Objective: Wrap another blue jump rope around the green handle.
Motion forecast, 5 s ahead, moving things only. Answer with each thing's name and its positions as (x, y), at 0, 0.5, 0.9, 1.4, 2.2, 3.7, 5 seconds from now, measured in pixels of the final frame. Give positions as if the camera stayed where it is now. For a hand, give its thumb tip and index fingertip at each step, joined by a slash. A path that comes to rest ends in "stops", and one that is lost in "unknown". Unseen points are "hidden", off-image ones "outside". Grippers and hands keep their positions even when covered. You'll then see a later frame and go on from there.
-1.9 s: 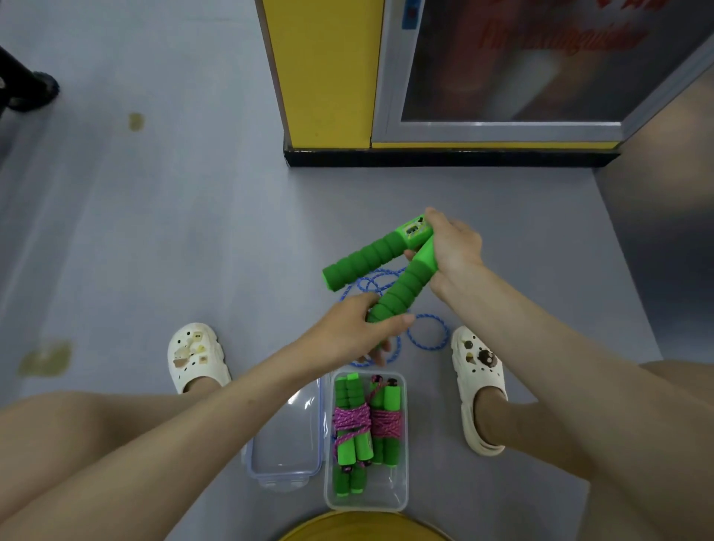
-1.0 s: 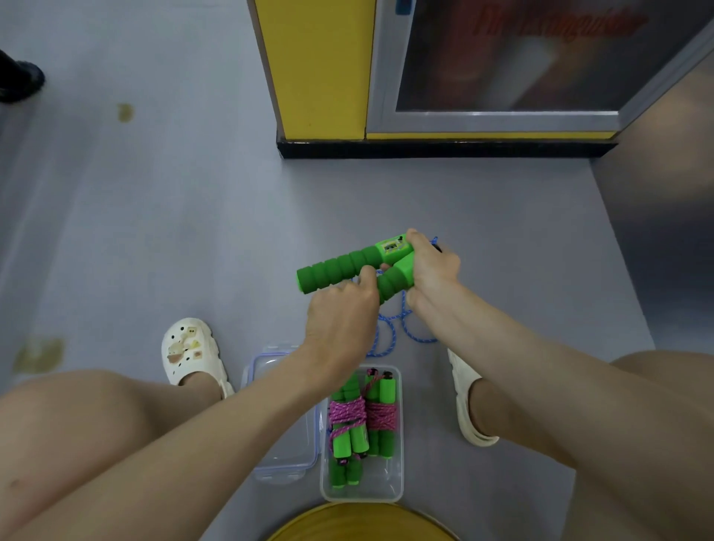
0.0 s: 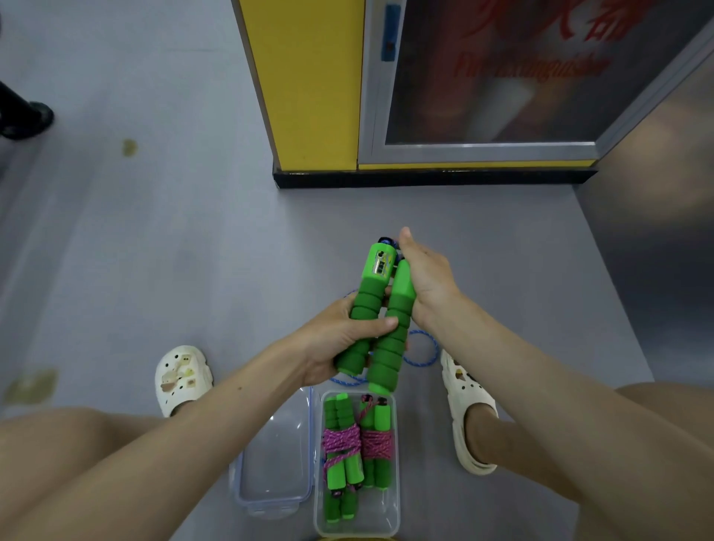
blue jump rope with green handles: (382, 310) (374, 305) (345, 288) (350, 292) (343, 289) (342, 281) (330, 281)
left hand: (399, 325)/(401, 301) (387, 326)/(391, 310) (362, 308)/(367, 296) (357, 308)/(374, 305) (357, 307)/(366, 296) (357, 296)/(381, 290) (356, 296)/(354, 288)
right hand: (400, 230)/(388, 249) (407, 229)/(389, 239) (400, 256)/(377, 245) (371, 269)/(359, 244) (374, 255)/(367, 243) (364, 260)/(356, 248) (352, 272)/(359, 272)

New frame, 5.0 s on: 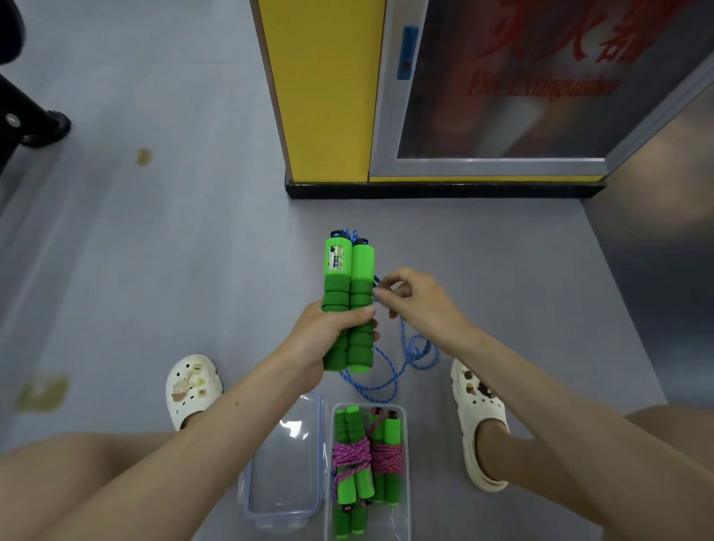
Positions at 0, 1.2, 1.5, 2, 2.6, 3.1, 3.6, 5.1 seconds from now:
blue jump rope with green handles: (349, 297) (355, 300) (355, 301) (349, 290) (348, 294) (381, 289) (375, 301) (364, 290)
left hand: (376, 312)/(373, 304) (379, 315)/(377, 305) (378, 320)/(377, 310) (364, 315)/(354, 304) (341, 309)/(335, 292) (400, 329)/(368, 276) (392, 331)/(391, 319) (325, 342)/(333, 305)
right hand: (372, 288)/(377, 287) (366, 288)/(381, 304) (368, 289)/(384, 308) (373, 306)/(362, 310) (349, 314)/(352, 327) (372, 274)/(382, 296) (372, 277)/(386, 300) (373, 301)/(359, 316)

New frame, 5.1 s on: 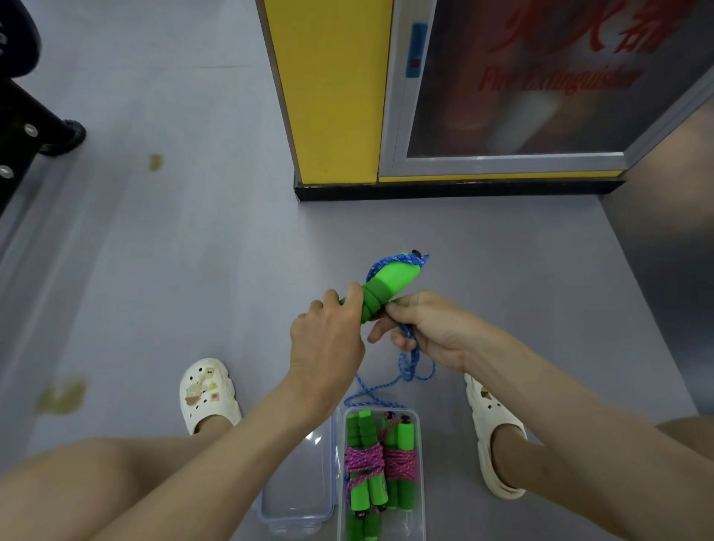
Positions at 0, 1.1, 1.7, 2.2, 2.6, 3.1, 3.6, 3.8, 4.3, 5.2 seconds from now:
blue jump rope with green handles: (375, 294) (393, 304) (380, 296) (368, 296) (366, 294) (370, 292) (394, 283) (391, 285) (371, 292) (363, 292)
left hand: (336, 348)/(344, 310) (407, 307)/(411, 324) (390, 315)/(391, 312) (376, 315)/(374, 312) (372, 312)/(353, 315) (349, 327)/(341, 295) (396, 303)/(371, 255) (387, 285)/(388, 287) (389, 319)/(377, 303) (359, 307)/(337, 300)
right hand: (384, 306)/(370, 321) (408, 246)/(397, 301) (387, 293)/(388, 311) (391, 314)/(385, 329) (392, 309)/(379, 324) (385, 307)/(371, 325) (393, 259)/(402, 294) (400, 258)/(405, 298) (393, 304)/(390, 306) (379, 307)/(375, 328)

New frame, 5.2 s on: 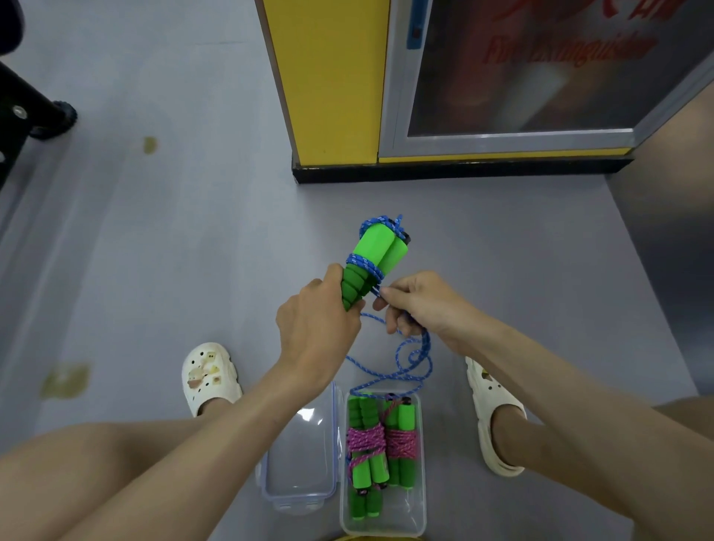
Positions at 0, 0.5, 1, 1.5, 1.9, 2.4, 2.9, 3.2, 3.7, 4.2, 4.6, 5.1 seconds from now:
blue jump rope with green handles: (363, 273) (381, 277) (391, 284) (387, 279) (366, 275) (375, 278) (374, 274) (389, 268) (387, 269) (369, 266) (376, 267) (378, 263)
left hand: (359, 289)/(337, 282) (360, 318)/(356, 268) (412, 305)/(403, 304) (404, 308)/(395, 288) (379, 303)/(370, 284) (385, 311)/(368, 277) (370, 299)/(356, 258) (363, 315)/(363, 254) (380, 273)/(371, 272) (375, 293)/(363, 271) (380, 297)/(368, 268) (380, 293)/(369, 272)
right hand: (379, 288)/(375, 309) (371, 258)/(390, 302) (389, 249)/(409, 289) (398, 241)/(386, 287) (401, 295)/(395, 303) (401, 301)/(395, 313) (392, 299)/(378, 309) (379, 286)/(387, 298) (392, 256)/(397, 289) (386, 295)/(384, 304) (406, 282)/(405, 286) (402, 274)/(397, 296)

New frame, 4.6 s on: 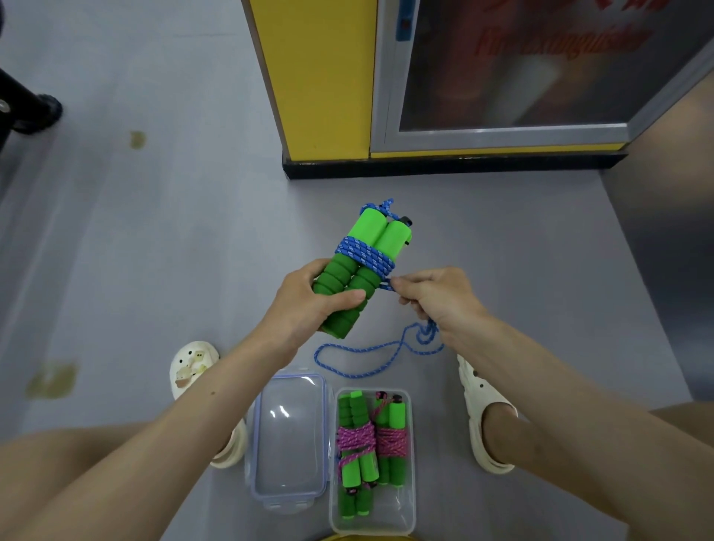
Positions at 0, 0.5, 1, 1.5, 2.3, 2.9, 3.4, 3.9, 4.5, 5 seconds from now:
blue jump rope with green handles: (361, 265) (363, 261) (347, 262) (356, 261) (368, 263) (360, 257) (360, 260) (388, 262) (377, 257) (369, 258)
left hand: (365, 296)/(353, 266) (365, 292)/(353, 271) (348, 283)/(328, 265) (332, 302)/(329, 263) (376, 296)/(368, 286) (362, 291)/(341, 262) (352, 294)/(333, 257) (356, 319)/(365, 257) (367, 278)/(364, 276) (362, 283)/(349, 266)
right hand: (392, 280)/(391, 285) (388, 272)/(382, 295) (369, 284)/(365, 305) (365, 286)/(352, 298) (375, 255)/(373, 293) (384, 283)/(374, 298) (373, 285)/(363, 303) (365, 254)/(378, 292) (378, 258)/(379, 289) (381, 286)/(375, 302)

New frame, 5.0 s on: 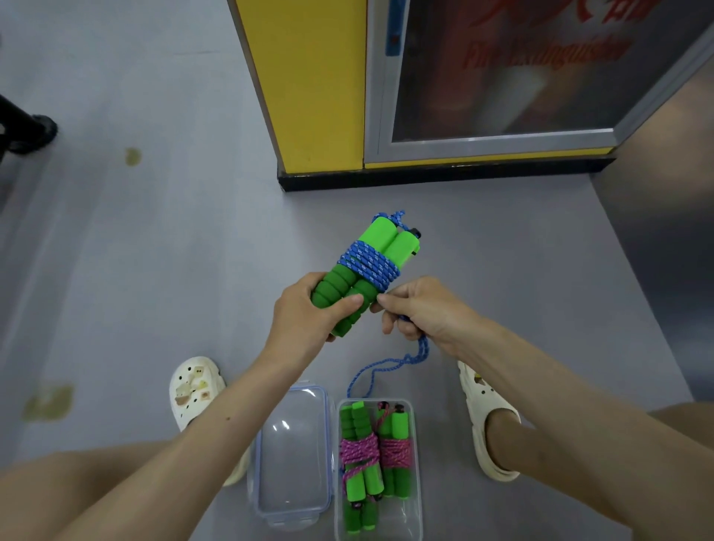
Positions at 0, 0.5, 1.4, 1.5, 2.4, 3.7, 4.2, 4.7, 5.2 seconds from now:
blue jump rope with green handles: (366, 270) (367, 273) (370, 269) (369, 267) (361, 267) (369, 264) (374, 266) (390, 274) (359, 283)
left hand: (360, 295)/(347, 279) (358, 303)/(339, 276) (362, 301)/(351, 285) (362, 301)/(347, 279) (357, 298)/(339, 266) (354, 310)/(352, 273) (347, 312)/(344, 249) (355, 324)/(371, 266) (362, 299)/(366, 300)
right hand: (379, 297)/(373, 314) (374, 297)/(366, 317) (371, 276)/(366, 301) (370, 276)/(365, 305) (368, 299)/(363, 320) (377, 266)/(370, 302) (385, 278)/(368, 313) (373, 259)/(371, 301) (356, 283)/(357, 311)

